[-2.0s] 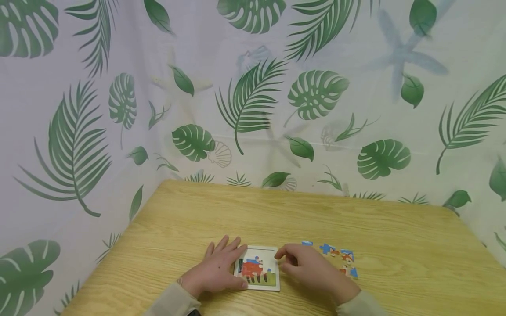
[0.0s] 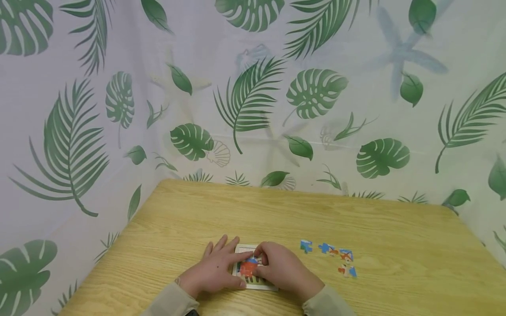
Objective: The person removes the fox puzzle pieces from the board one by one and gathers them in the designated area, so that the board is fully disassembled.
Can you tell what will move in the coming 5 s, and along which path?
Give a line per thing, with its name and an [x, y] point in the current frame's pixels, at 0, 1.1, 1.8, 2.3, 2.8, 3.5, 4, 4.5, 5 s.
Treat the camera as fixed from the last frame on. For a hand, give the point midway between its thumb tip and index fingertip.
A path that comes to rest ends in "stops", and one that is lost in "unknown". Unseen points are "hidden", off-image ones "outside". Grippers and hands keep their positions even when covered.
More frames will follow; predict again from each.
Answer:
red and blue puzzle piece: [254, 267] [256, 265] [263, 262] [295, 261] [315, 263] [328, 267] stops
right hand: [261, 256] [265, 247] [272, 243] [301, 243] [318, 244] [329, 250] [328, 250] [319, 247] [306, 247]

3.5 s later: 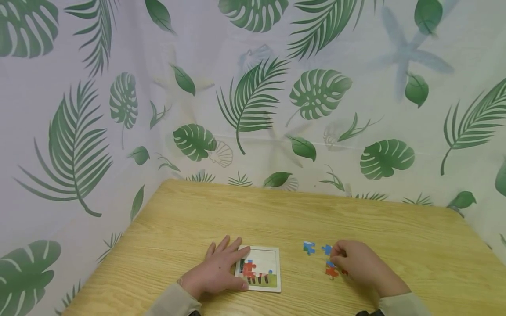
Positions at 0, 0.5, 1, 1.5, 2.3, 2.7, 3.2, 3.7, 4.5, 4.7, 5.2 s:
red and dark green puzzle piece: [247, 266] [247, 266] [247, 266] [247, 266] [247, 266] [247, 266] [247, 267] [246, 267] [248, 267] [247, 267] [264, 263]
right hand: [333, 251] [331, 252] [323, 249] [309, 249] [266, 253] [259, 255] [256, 257] [256, 258] [258, 257] [259, 255] [273, 250]

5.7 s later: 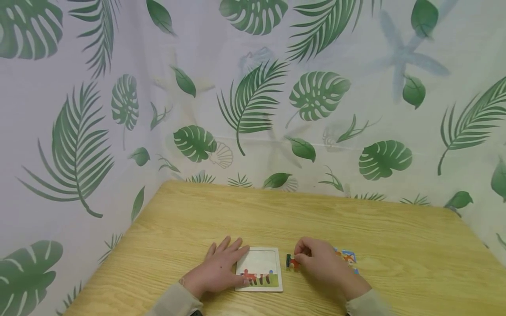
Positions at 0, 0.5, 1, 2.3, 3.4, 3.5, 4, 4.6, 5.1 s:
red and dark green puzzle piece: [292, 261] [310, 262] [310, 263] hidden [311, 263] stops
light green corner puzzle piece: [272, 280] [272, 280] [272, 280] [272, 280] [270, 281] [270, 281] [270, 281] [268, 282] [288, 282]
right hand: [300, 248] [317, 249] [315, 251] [295, 254] [273, 270] [273, 270] [274, 268] [276, 264] [296, 262]

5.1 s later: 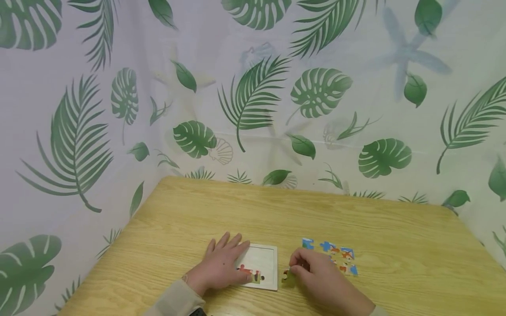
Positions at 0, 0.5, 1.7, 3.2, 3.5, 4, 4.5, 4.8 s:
light green corner puzzle piece: [288, 278] [328, 283] [353, 284] hidden hidden [355, 287] stops
right hand: [295, 259] [330, 262] [351, 267] [330, 260] [314, 260] [285, 264] [265, 261] [264, 265]

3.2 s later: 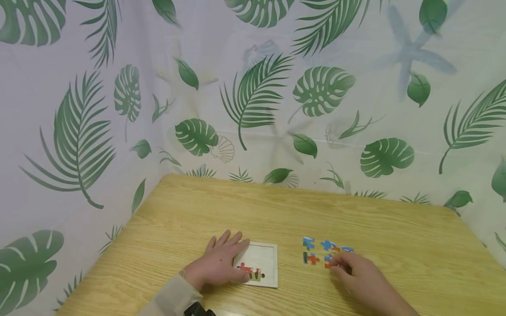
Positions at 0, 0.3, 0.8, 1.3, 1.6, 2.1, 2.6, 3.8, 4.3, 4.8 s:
green puzzle piece with fox legs: [256, 275] [256, 275] [256, 275] [256, 275] [255, 275] [255, 275] [254, 275] [302, 276] [331, 277] [331, 278]
right hand: [331, 259] [315, 259] [286, 262] [266, 259] [265, 263] [265, 266] [266, 263] [311, 261] [336, 264] [336, 265]

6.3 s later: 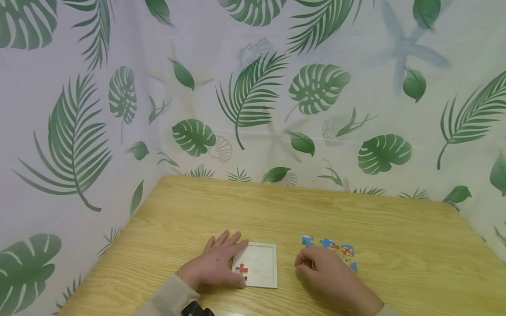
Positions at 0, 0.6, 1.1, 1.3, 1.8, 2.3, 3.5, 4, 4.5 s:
corner puzzle piece with red tab: [241, 272] [241, 272] [241, 272] [243, 272] [243, 273] [243, 273] [246, 273] [276, 274] [301, 275]
right hand: [300, 259] [258, 260] [253, 262] [251, 263] [251, 262] [251, 263] [254, 257] [281, 256] [304, 257]

